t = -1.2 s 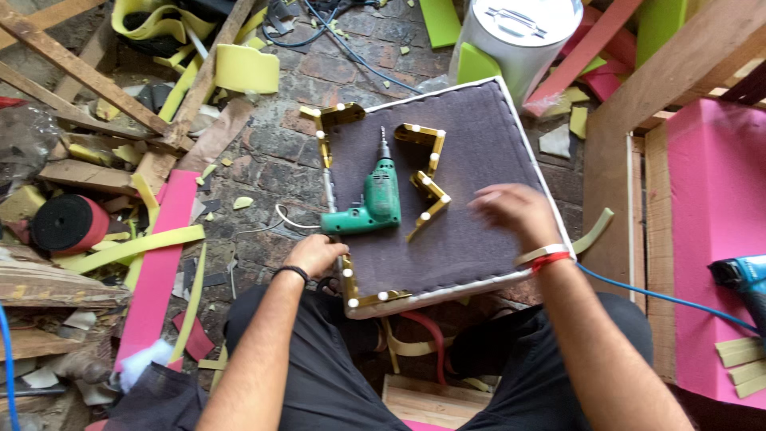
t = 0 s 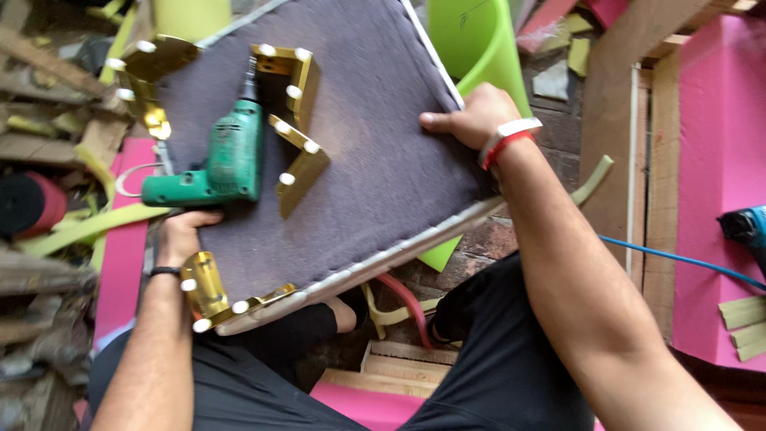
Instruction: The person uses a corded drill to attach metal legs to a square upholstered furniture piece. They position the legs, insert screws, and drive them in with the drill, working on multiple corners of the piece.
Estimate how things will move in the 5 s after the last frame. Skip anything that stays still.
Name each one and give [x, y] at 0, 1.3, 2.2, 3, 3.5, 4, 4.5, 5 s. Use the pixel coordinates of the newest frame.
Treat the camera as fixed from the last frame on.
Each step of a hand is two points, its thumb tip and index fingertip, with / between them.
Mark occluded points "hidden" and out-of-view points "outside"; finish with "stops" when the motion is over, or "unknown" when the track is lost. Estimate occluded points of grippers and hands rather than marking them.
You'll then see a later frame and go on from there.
square upholstered stool with dark fabric base: [317, 162] [480, 168] [433, 177] [420, 171] [432, 154] [434, 156] [381, 165] [315, 179]
green corded drill: [227, 162] [395, 88] [386, 102] [409, 89] [437, 71] [436, 72] [361, 10] outside
gold metal corner leg: [302, 162] [393, 143] [369, 136] [378, 113] [404, 92] [406, 89] [305, 49] [187, 89]
gold metal corner leg: [292, 77] [496, 87] [436, 140] [438, 137] [453, 128] [452, 127] [397, 108] [315, 140]
left hand: [209, 219]/[217, 214] [343, 110]/[349, 103] [338, 103]/[328, 81] [337, 187]/[319, 162] [350, 157]/[340, 161] [342, 155]/[327, 165] [230, 164]/[234, 164] [133, 216]/[150, 199]
right hand: [424, 125]/[466, 121] [565, 254]/[576, 266] [523, 241]/[522, 245] [540, 168]/[574, 189] [528, 155]/[554, 170] [522, 141]/[548, 158] [522, 104]/[559, 119] [489, 64]/[551, 68]

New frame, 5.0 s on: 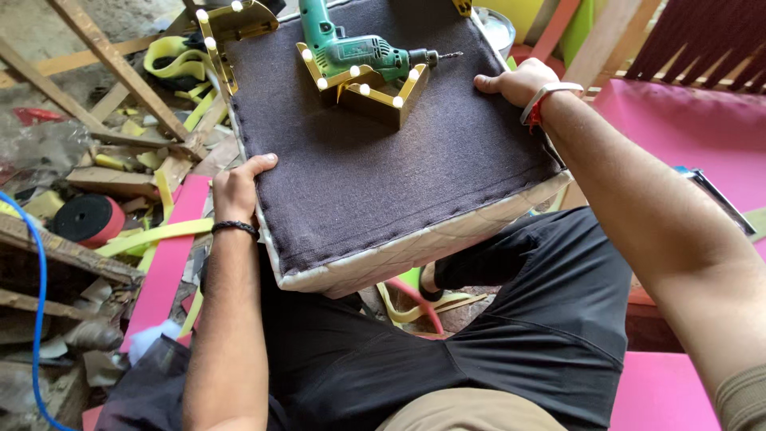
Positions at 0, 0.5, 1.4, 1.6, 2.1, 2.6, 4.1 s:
square upholstered stool with dark fabric base: [383, 138] [401, 155] [403, 182] [398, 175] [393, 171] stops
green corded drill: [357, 51] [374, 84] [379, 145] [380, 137] [378, 139] [342, 82] [463, 153]
gold metal corner leg: [326, 81] [353, 106] [368, 158] [373, 148] [373, 148] [373, 148] [360, 149]
gold metal corner leg: [393, 102] [408, 121] [406, 157] [399, 144] stops
left hand: [267, 161]/[267, 163] [294, 171]/[287, 182] [336, 214]/[325, 224] [344, 204]/[330, 211] [339, 184]/[328, 180] [303, 166]/[298, 163] [359, 153]/[361, 141]
right hand: [475, 85]/[508, 93] [481, 112]/[510, 119] [458, 154]/[477, 157] [434, 135]/[442, 127] [354, 136]/[371, 125] [324, 95]/[327, 67] [459, 178]/[453, 173]

